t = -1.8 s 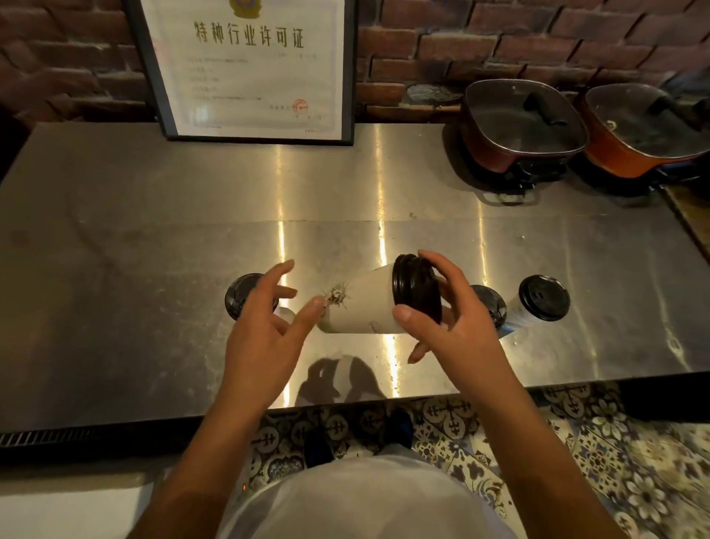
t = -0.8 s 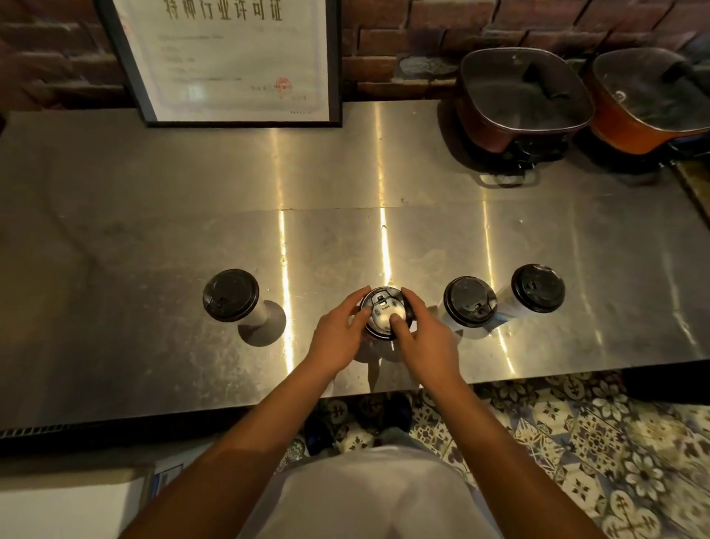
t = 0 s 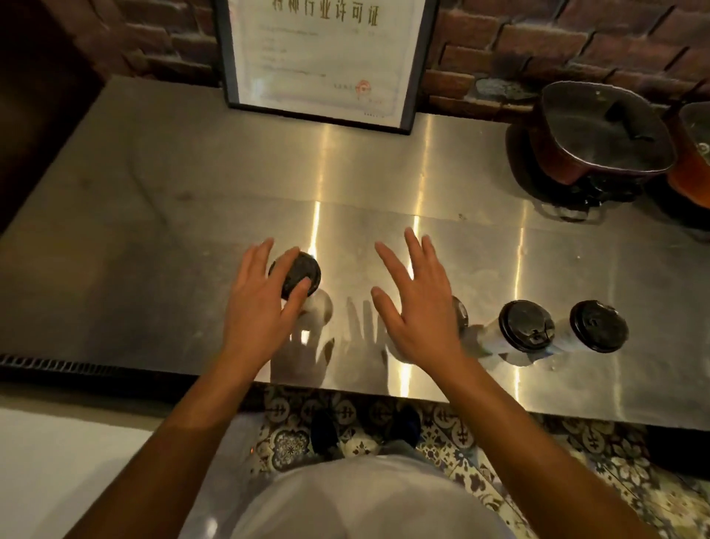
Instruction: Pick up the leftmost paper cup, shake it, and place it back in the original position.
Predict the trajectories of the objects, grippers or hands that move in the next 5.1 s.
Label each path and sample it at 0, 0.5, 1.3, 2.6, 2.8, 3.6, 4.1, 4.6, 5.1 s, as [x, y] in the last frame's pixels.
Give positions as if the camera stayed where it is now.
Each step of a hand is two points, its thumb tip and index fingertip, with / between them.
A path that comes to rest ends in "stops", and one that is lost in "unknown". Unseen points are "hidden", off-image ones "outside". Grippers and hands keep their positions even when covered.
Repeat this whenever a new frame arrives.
white paper cup with black lid: [296, 280] [295, 281] [348, 333] [361, 308] [364, 273] [513, 272] [517, 308] [563, 345] [566, 348]
left hand: [303, 279]/[292, 251] [276, 279]/[276, 255] [334, 332]/[336, 304] [323, 305]/[337, 291] [324, 253]/[327, 236] [518, 257]/[501, 228] [557, 361]/[537, 275] [588, 394]/[573, 323] [543, 336]/[516, 308]
right hand: [377, 283]/[383, 242] [294, 277]/[297, 248] [348, 301]/[351, 283] [341, 289]/[348, 270] [415, 240]/[389, 230] [578, 252]/[572, 212] [583, 268]/[533, 254] [640, 330]/[610, 289] [645, 351]/[644, 287]

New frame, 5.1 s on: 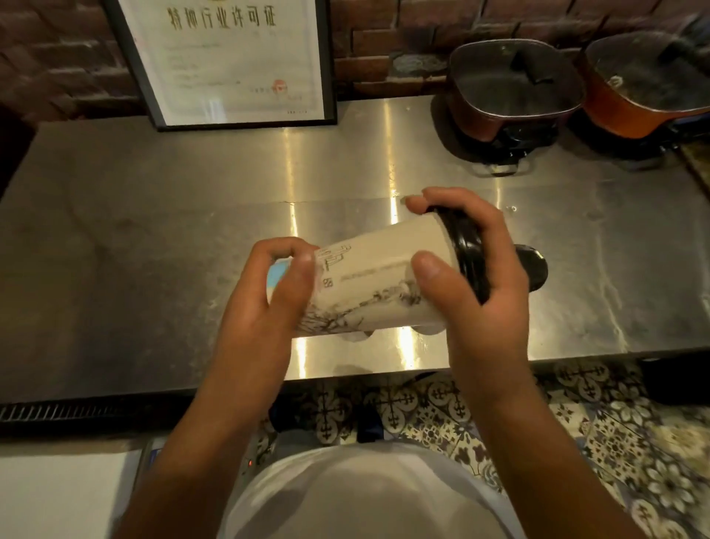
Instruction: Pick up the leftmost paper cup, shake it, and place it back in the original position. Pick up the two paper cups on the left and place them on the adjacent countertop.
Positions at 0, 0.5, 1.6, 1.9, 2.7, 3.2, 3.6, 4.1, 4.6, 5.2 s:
white paper cup with black lid: [380, 276] [380, 270] [362, 274] [366, 268] [332, 267] [280, 261] [231, 266] [232, 290] [242, 286] [238, 282]
left hand: [314, 261]/[323, 247] [309, 260]/[351, 279] [284, 258]/[337, 294] [315, 301]/[304, 247] [264, 288]/[288, 271] [225, 283]/[225, 262] [195, 265]/[205, 241] [222, 290]/[219, 267] [229, 287]/[227, 264] [246, 282]/[229, 248]
right hand: [421, 258]/[426, 203] [403, 249]/[405, 197] [378, 257]/[386, 204] [400, 228]/[394, 216] [339, 252]/[350, 202] [280, 259]/[300, 217] [262, 250]/[263, 232] [247, 278]/[250, 263] [257, 274]/[260, 258] [334, 260]/[341, 235]

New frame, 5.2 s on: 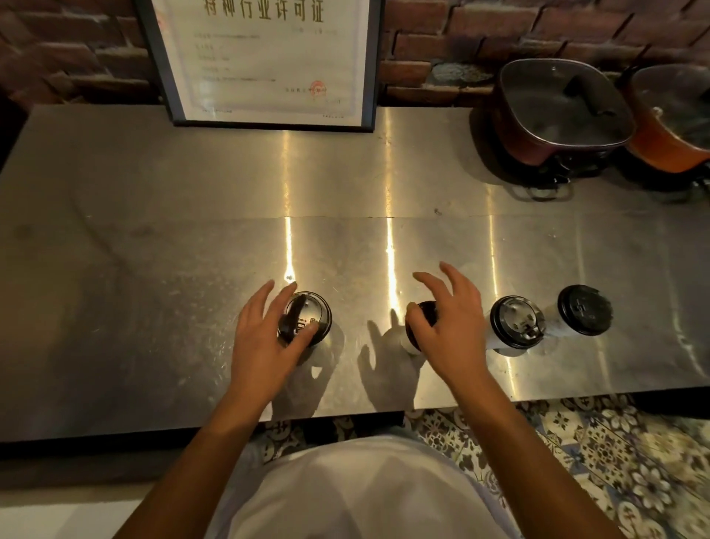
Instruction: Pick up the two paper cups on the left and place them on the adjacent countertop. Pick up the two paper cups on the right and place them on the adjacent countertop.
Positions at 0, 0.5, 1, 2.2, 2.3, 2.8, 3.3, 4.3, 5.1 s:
white paper cup with black lid: [423, 328] [422, 328] [416, 319] outside outside hidden hidden hidden hidden
left hand: [313, 322]/[292, 282] [329, 327]/[313, 285] [342, 331]/[316, 293] unknown
right hand: [413, 303]/[418, 275] [400, 331]/[413, 298] [406, 333]/[401, 294] unknown

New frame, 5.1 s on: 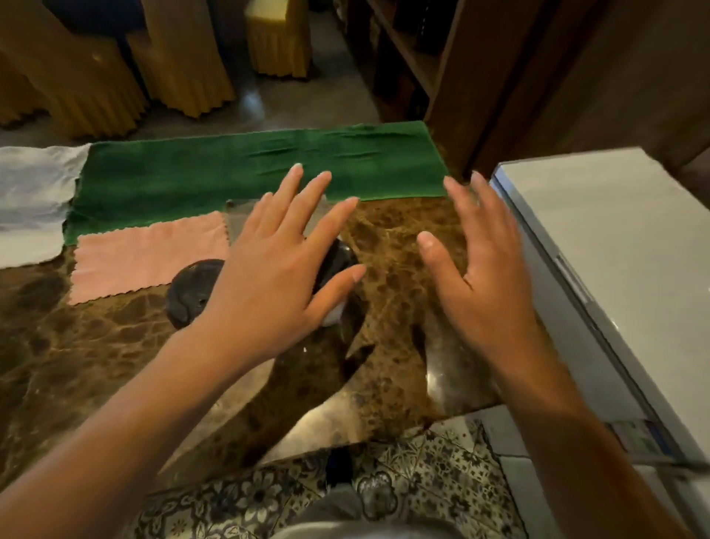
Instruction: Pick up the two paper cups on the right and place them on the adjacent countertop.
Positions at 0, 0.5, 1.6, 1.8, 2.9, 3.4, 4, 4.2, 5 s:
left hand: [362, 266]/[349, 198] outside unknown
right hand: [426, 232]/[446, 179] outside unknown

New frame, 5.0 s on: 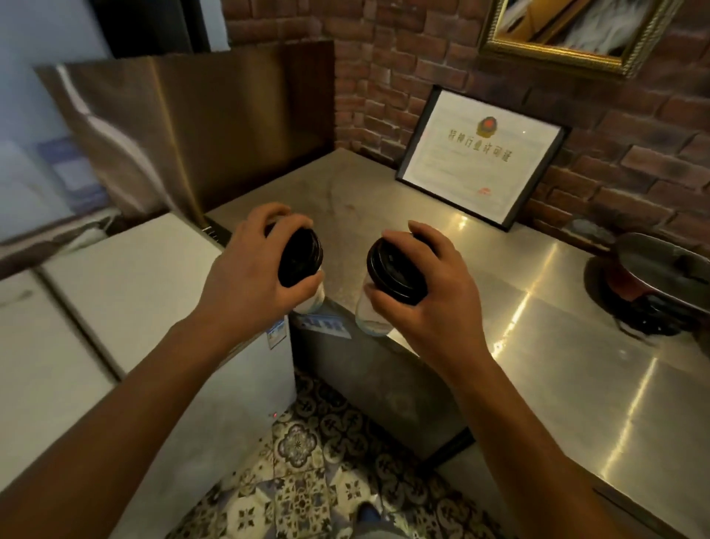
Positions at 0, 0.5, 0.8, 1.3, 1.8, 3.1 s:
white paper cup with black lid: [302, 269] [149, 278] [23, 347] outside hidden hidden
white paper cup with black lid: [389, 283] [265, 252] [156, 288] outside hidden hidden
left hand: [321, 279]/[307, 222] [182, 285]/[144, 227] [68, 343]/outside unknown
right hand: [369, 290]/[389, 229] [242, 268]/[242, 209] [124, 307]/[111, 248] outside unknown

